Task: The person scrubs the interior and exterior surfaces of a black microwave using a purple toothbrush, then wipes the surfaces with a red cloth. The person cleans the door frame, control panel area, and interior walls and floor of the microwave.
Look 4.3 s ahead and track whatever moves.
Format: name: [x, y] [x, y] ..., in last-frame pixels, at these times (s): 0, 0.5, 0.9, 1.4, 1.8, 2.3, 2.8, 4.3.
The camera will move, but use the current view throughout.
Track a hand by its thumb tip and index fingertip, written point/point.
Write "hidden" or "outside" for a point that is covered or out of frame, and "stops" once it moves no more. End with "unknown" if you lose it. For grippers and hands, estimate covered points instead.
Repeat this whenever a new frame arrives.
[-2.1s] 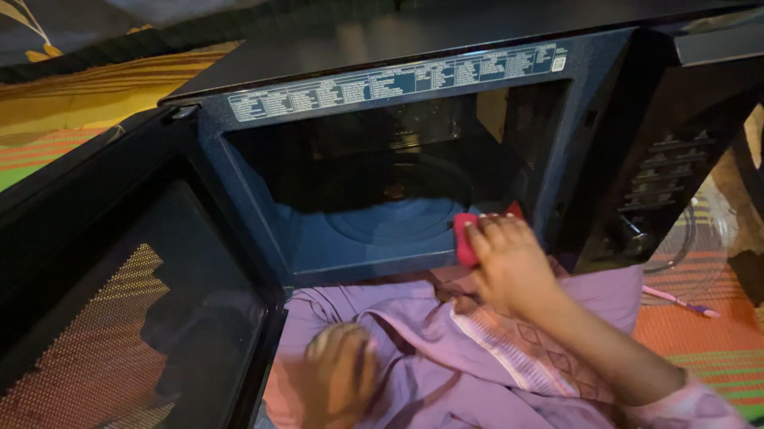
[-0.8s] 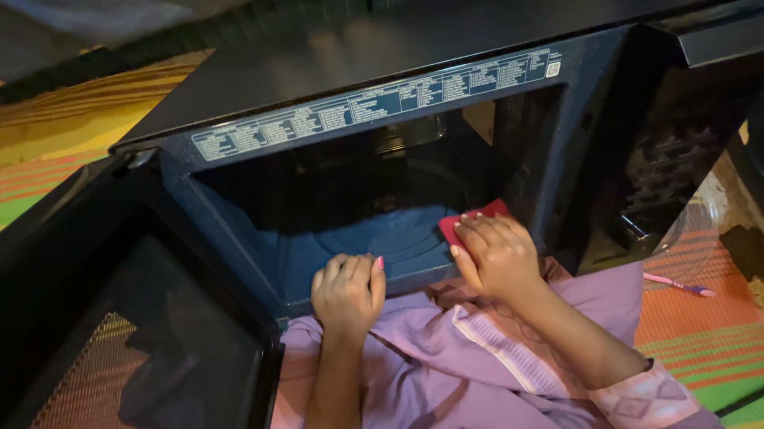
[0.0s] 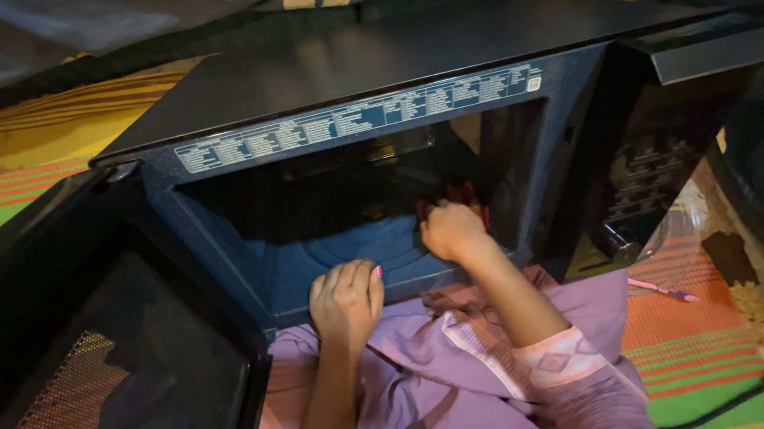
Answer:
red cloth: [454, 205] [437, 226] [438, 242] [459, 231] [459, 220] [459, 209] [444, 226] [417, 172]
left hand: [377, 271]/[371, 265] [379, 271]/[373, 264] [378, 271]/[373, 263] [376, 267]/[370, 267] [384, 243]/[368, 257] [404, 235]/[387, 238] [403, 231]/[391, 238] [399, 241]/[382, 226]
right hand: [422, 223]/[430, 217] [407, 242]/[415, 239] [403, 267]/[410, 255] [423, 247]/[438, 249] [417, 215]/[437, 220] [420, 237]/[426, 230] [413, 249]/[417, 247] [401, 200]/[394, 177]

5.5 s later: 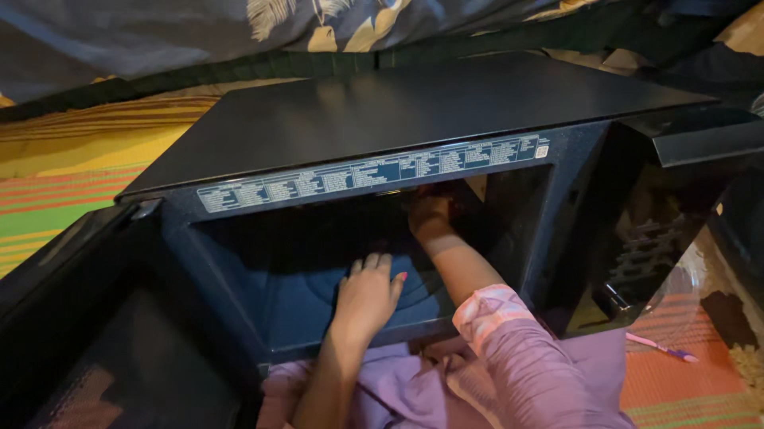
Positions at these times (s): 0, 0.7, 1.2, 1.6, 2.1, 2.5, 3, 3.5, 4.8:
red cloth: [432, 198] [453, 229] [481, 265] [442, 277] [381, 267] [350, 250] [341, 244] [368, 227] [422, 243]
left hand: [402, 278]/[386, 258] [397, 273]/[380, 261] [382, 280]/[374, 277] [368, 284]/[354, 263] [347, 277]/[329, 263] [344, 281]/[334, 264] [338, 284]/[331, 260] [341, 283]/[332, 258] [342, 277]/[330, 260]
right hand: [413, 209]/[420, 190] [418, 235]/[426, 228] [440, 268]/[449, 266] [417, 296]/[417, 285] [379, 298]/[365, 283] [346, 284]/[339, 274] [339, 251]/[334, 249] [361, 226]/[362, 230] [403, 259]/[407, 231]

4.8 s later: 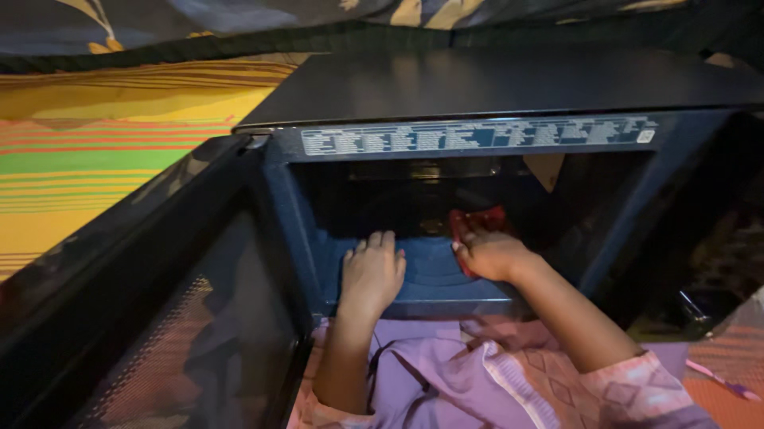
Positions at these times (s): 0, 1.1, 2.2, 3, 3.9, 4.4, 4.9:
red cloth: [476, 231] [354, 244] [353, 235] [386, 284] [385, 274] [483, 284] [510, 282]
left hand: [401, 252]/[390, 234] [331, 287]/[289, 303] [331, 254]/[292, 247] [331, 261]/[299, 249] [354, 268]/[329, 259] [402, 248]/[409, 240] [489, 305]/[473, 287]
right hand: [456, 245]/[461, 217] [334, 262]/[350, 252] [344, 240]/[352, 243] [370, 346]/[354, 305] [363, 311]/[366, 273] [469, 312]/[469, 276] [500, 301]/[500, 275]

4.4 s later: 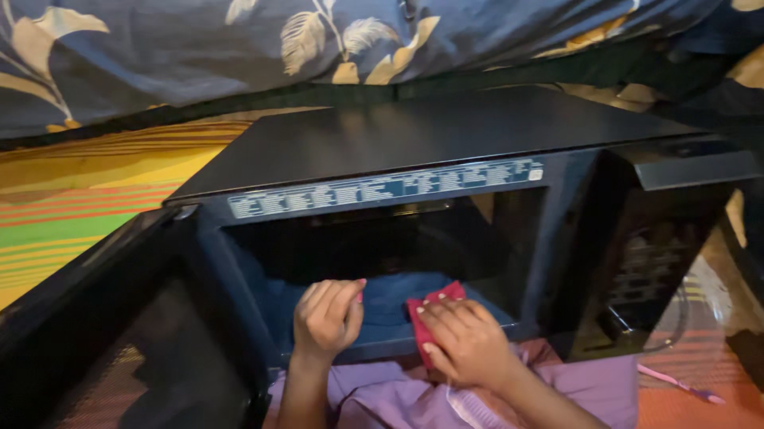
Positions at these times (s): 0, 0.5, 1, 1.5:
red cloth: [438, 315] [463, 311] [471, 312] [500, 288]
left hand: [355, 289]/[359, 281] [445, 335]/[429, 319] [480, 342]/[468, 299] [490, 288]/[490, 275]
right hand: [427, 344]/[424, 309] [456, 331]/[453, 305] [493, 337]/[480, 291] [645, 311]/[603, 239]

